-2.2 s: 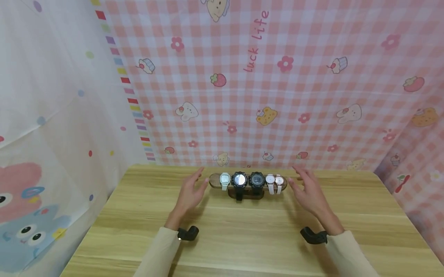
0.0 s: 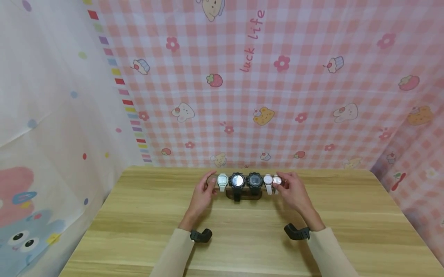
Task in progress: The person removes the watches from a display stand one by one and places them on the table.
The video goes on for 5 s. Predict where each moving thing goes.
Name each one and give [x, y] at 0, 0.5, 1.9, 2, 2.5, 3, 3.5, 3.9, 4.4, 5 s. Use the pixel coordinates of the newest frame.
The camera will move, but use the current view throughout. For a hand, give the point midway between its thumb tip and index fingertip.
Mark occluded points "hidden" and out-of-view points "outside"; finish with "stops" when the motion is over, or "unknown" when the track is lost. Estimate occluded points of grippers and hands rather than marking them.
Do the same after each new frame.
rose-gold watch with white strap: [277, 182] [279, 183] [285, 184] [286, 184] [291, 189] [293, 199] [289, 211] [287, 218] [284, 220] [282, 222]
right hand: [272, 176] [274, 177] [280, 178] [280, 179] [284, 182] [286, 193] [283, 205] [280, 211] [276, 214] [274, 216]

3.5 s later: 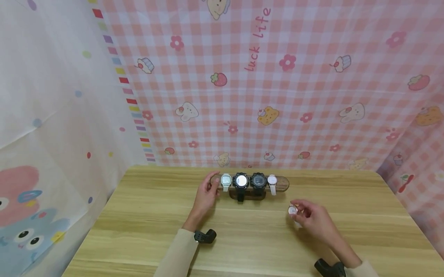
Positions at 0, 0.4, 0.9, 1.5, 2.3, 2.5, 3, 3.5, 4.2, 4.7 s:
rose-gold watch with white strap: [293, 212] [291, 219] [288, 222] [286, 223] [292, 226] stops
right hand: [287, 206] [284, 212] [280, 215] [278, 217] [283, 203] [285, 194] [278, 180] [271, 177] [267, 176] [267, 176]

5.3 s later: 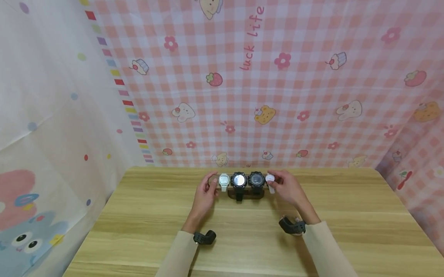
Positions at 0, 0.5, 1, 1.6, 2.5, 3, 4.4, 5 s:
pale lilac-white round watch: [270, 181] [274, 181] [279, 181] [283, 181] [292, 181] [291, 184] [270, 211] [266, 216]
right hand: [265, 175] [268, 174] [274, 174] [278, 173] [287, 175] [285, 178] [263, 204] [259, 210]

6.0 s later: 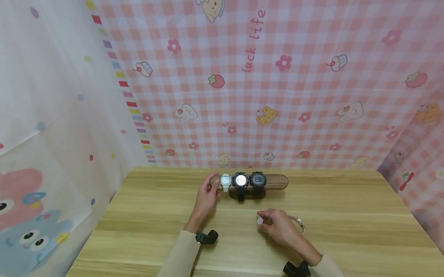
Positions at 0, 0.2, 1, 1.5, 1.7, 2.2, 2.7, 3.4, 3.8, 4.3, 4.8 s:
right hand: [255, 216] [255, 217] [253, 218] [257, 210] [260, 202] [262, 183] [259, 178] stops

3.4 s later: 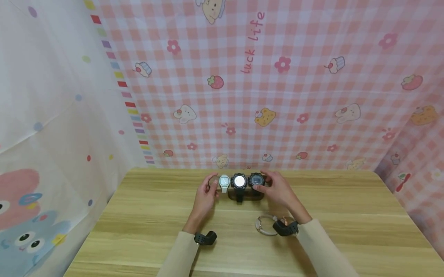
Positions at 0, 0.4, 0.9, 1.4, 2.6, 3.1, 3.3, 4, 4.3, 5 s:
black sports watch with dark face: [257, 182] [257, 182] [257, 182] [259, 182] [273, 183] [279, 182] [280, 182] [285, 182] [287, 182] [291, 183]
right hand: [254, 177] [253, 177] [254, 177] [255, 177] [270, 177] [275, 177] [277, 177] [281, 176] stops

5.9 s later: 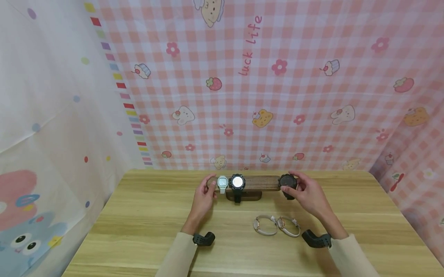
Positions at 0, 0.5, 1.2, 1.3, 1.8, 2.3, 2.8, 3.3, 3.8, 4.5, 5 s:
black sports watch with dark face: [288, 185] [282, 186] [268, 193] [266, 195] [254, 205] [247, 210] [242, 213] [241, 217] [240, 219] stops
right hand: [281, 178] [274, 179] [260, 187] [259, 189] [247, 196] [239, 201] [234, 206] [233, 209] [234, 211] [232, 215] [232, 214]

